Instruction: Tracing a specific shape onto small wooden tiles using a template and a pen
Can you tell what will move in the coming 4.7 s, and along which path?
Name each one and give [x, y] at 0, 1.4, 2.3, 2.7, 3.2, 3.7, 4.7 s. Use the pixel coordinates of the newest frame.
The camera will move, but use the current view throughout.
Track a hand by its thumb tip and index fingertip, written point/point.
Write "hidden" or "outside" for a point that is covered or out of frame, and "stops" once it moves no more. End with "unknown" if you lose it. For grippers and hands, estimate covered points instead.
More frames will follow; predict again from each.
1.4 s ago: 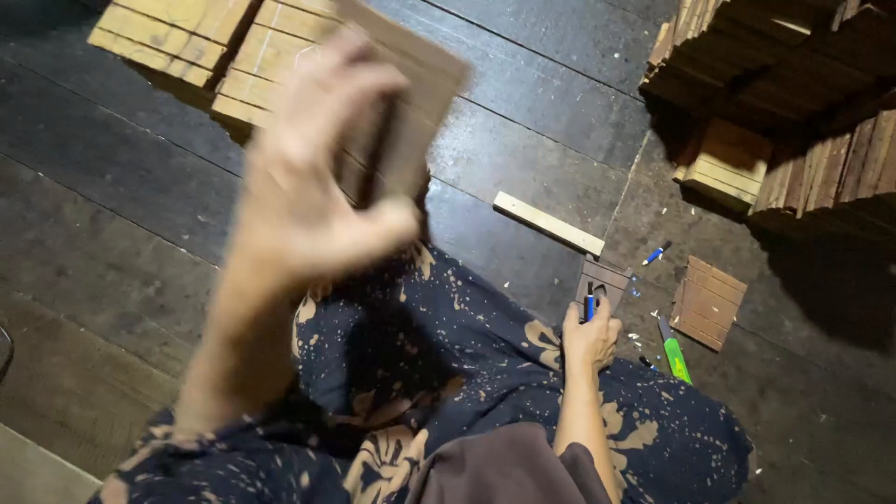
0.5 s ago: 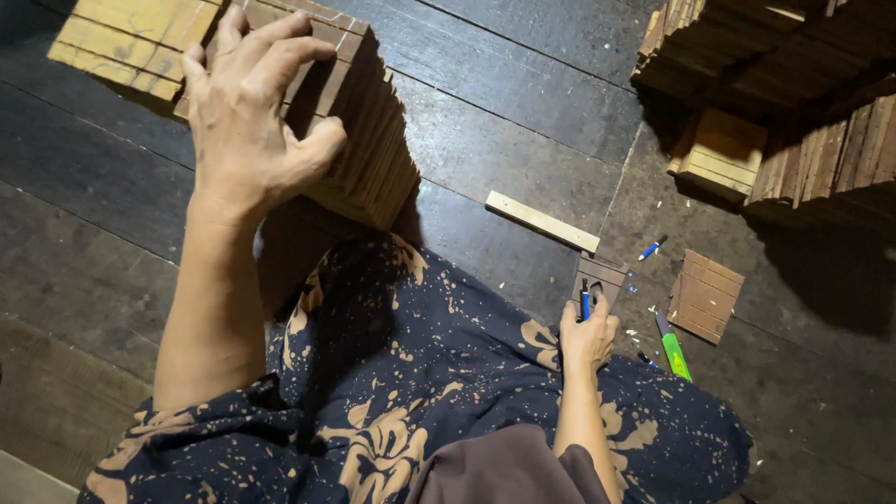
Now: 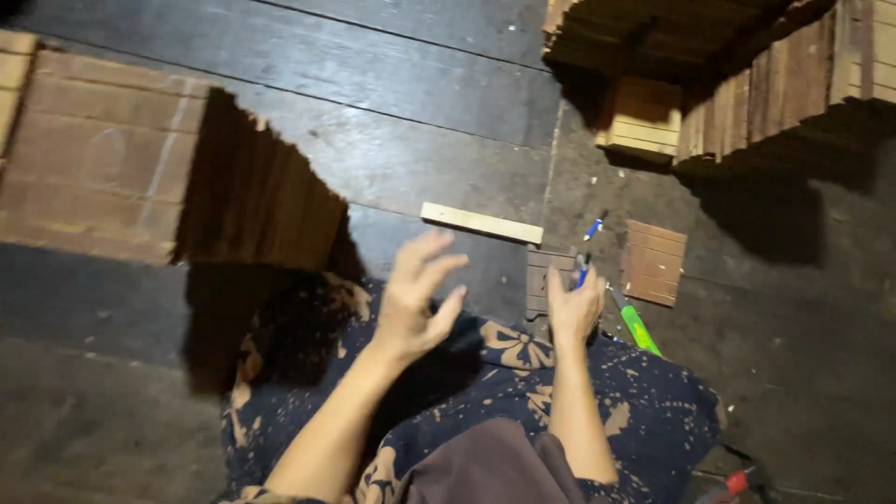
blue pen: [582, 273] [580, 290] [511, 304] [569, 295] [573, 287] [574, 294] [504, 305]
dark brown template with cutout: [549, 284] [549, 284] [549, 284] [549, 284] [548, 283] [547, 287] [484, 280]
yellow grooved wooden tile: [644, 116] [588, 194] [484, 275] stops
left hand: [460, 287]/[464, 260] [482, 307]/[486, 301] [466, 320]/[449, 251] [466, 316]/[465, 259] [468, 315]/[464, 259] [467, 319]/[464, 258] [469, 327]/[468, 259]
right hand: [553, 274]/[579, 266] [625, 230]/[590, 227] [486, 321]/[514, 298] [530, 312]/[569, 291] [531, 308]/[572, 294] [530, 308]/[572, 301] [489, 321]/[510, 296]

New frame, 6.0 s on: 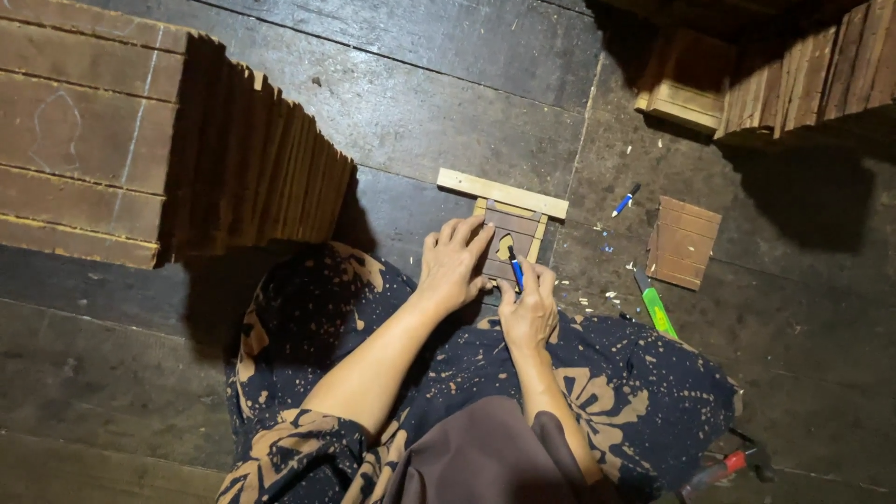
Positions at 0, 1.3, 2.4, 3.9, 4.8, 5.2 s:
blue pen: [517, 273] [565, 256] [563, 265] [487, 328] hidden hidden
left hand: [487, 288]/[490, 229] [504, 286]/[505, 236] [503, 284]/[504, 237] [495, 198]/[514, 178] [510, 198]/[541, 137] [507, 195]/[539, 138]
right hand: [501, 284]/[520, 261] [555, 246]/[558, 239] [552, 252]/[554, 246] [478, 292]/[476, 280] [470, 305]/[468, 301] [485, 271]/[476, 270]

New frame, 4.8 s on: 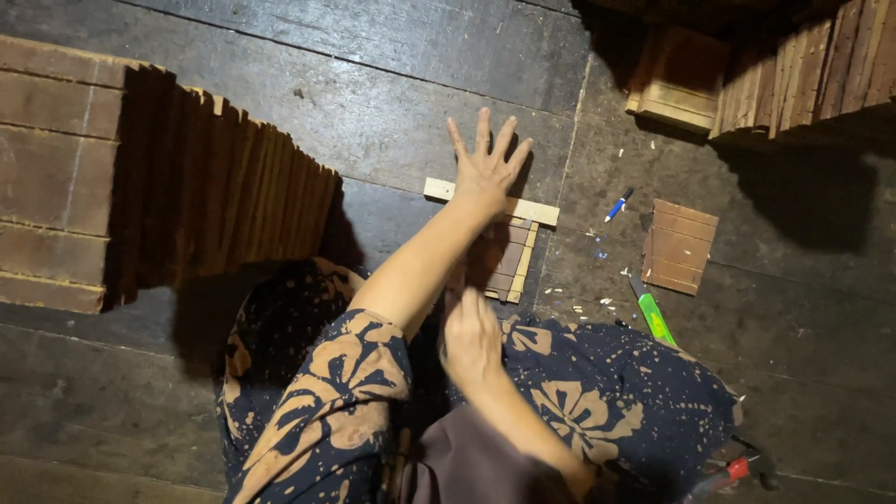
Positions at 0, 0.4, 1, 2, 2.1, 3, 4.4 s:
blue pen: hidden hidden [470, 367] [523, 234] [522, 234] [545, 196] [514, 292]
left hand: [498, 206]/[528, 143] [494, 203]/[525, 144] [491, 209]/[524, 149] [477, 284]/[484, 235] stops
right hand: [458, 317]/[456, 313] [473, 283]/[464, 281] [461, 351]/[456, 347] [507, 226]/[512, 216] [506, 225]/[511, 216] [527, 207]/[528, 199] [503, 276]/[500, 274]

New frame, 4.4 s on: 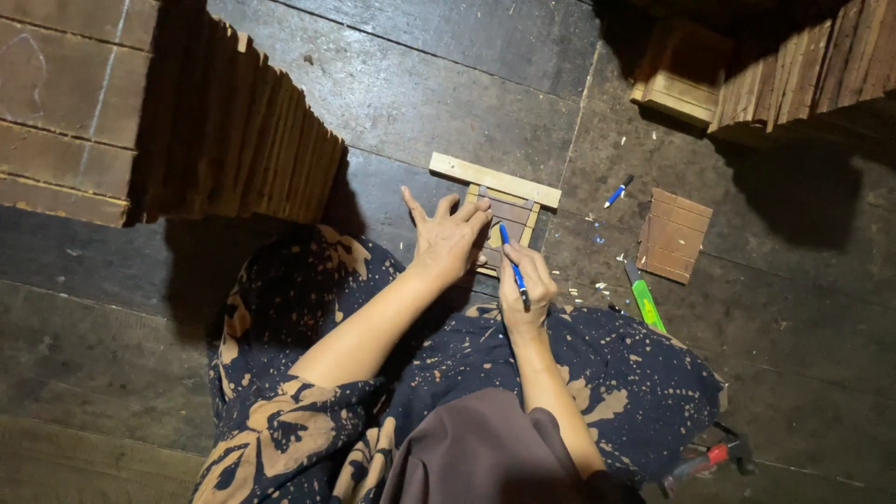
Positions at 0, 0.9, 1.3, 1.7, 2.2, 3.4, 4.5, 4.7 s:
blue pen: [515, 267] [526, 265] [527, 262] [532, 240] [502, 272] [502, 238] [508, 192] [524, 191]
left hand: [478, 259]/[486, 215] [478, 260]/[488, 216] [479, 257]/[489, 215] [479, 259]/[489, 217] [477, 253]/[488, 215] [471, 236]/[487, 220] [479, 256]/[487, 219] [479, 257]/[488, 218]
right hand: [505, 252]/[502, 249] [510, 256]/[509, 253] [508, 258]/[509, 252] [518, 243]/[516, 238] [499, 268]/[496, 254] [479, 253]/[478, 258] [497, 212]/[504, 213] [498, 220]/[513, 224]

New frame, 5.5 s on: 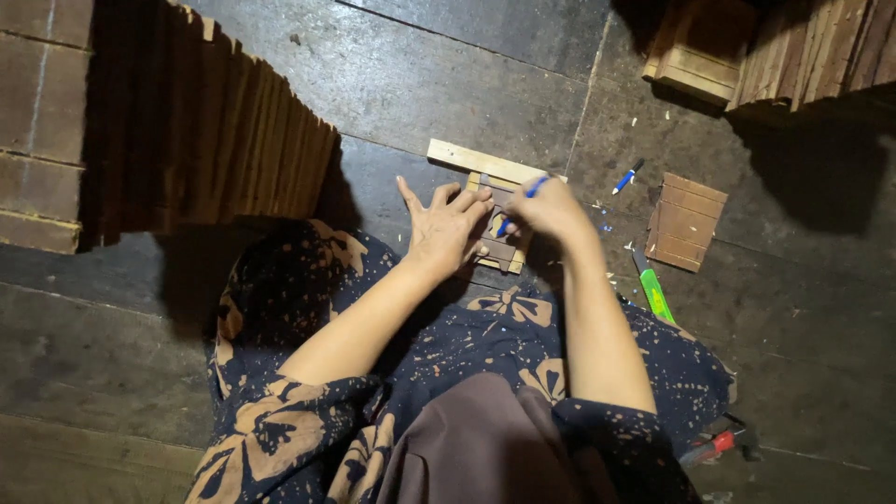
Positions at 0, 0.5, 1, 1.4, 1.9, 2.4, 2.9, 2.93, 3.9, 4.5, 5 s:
blue pen: [524, 203] [534, 302] [499, 315] [500, 319] [498, 315] [529, 270] [521, 261] [522, 261] [540, 265] [553, 273] [551, 268]
dark brown template with cutout: [496, 224] [499, 225] [502, 226] [501, 227] [500, 226] [500, 225] [499, 226] [498, 226] [547, 238] [568, 241] [571, 241]
yellow grooved wooden tile: [494, 223] [494, 223] [494, 223] [494, 223] [494, 223] [494, 223] [494, 223] [494, 223] [496, 225] [496, 222] [404, 192]
left hand: [478, 247]/[487, 210] [479, 248]/[487, 210] [482, 247]/[490, 211] [482, 247]/[488, 211] [482, 246]/[488, 211] [478, 246]/[485, 211] [479, 246]/[486, 211] [479, 247]/[486, 211] [467, 214]/[476, 185] [520, 271]/[507, 210] [431, 235]/[417, 166]
right hand: [509, 201]/[512, 213] [516, 291]/[511, 285] [489, 291]/[483, 283] [488, 298]/[482, 288] [496, 296]/[491, 289] [517, 249]/[514, 245] [502, 242]/[499, 237] [504, 243]/[501, 237] [534, 277]/[546, 253] [552, 283]/[566, 256] [552, 279]/[570, 264]

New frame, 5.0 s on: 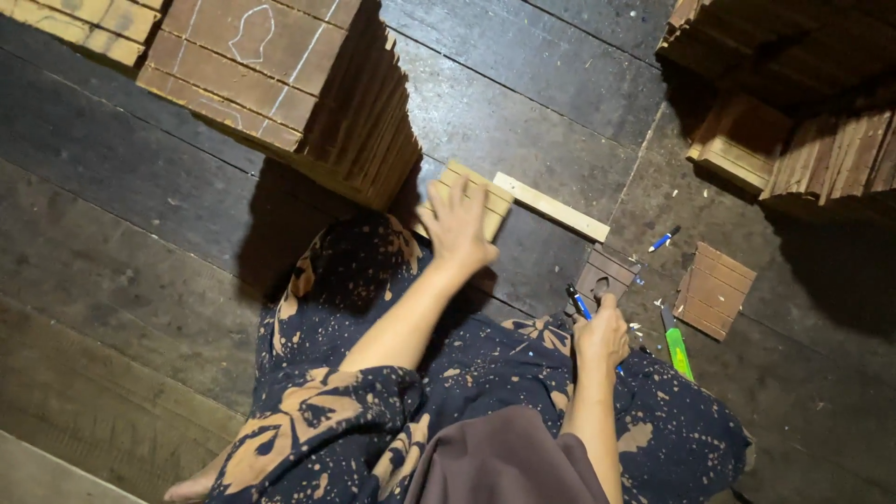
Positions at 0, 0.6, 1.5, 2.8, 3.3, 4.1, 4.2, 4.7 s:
blue pen: [581, 307] [583, 299] [585, 303] [734, 206] [745, 163] [540, 319] [553, 318] [554, 307]
yellow grooved wooden tile: [468, 206] [358, 274] [275, 190] [281, 196] stops
yellow-brown grooved wooden tile: [739, 141] [739, 141] [739, 141] [739, 141] [747, 134] [542, 262] stops
left hand: [481, 248]/[483, 186] [343, 334]/[353, 235] [309, 210]/[261, 158] [380, 235]/[379, 218] [528, 292]/[538, 280] [518, 256]/[519, 222] [517, 254]/[521, 221] [523, 292]/[532, 232]
right hand: [580, 318]/[599, 306] [580, 313]/[598, 299] [582, 315]/[602, 298] [702, 196]/[744, 198] [707, 150]/[764, 164] [525, 308]/[584, 293] [546, 305]/[587, 292] [545, 306]/[566, 291]

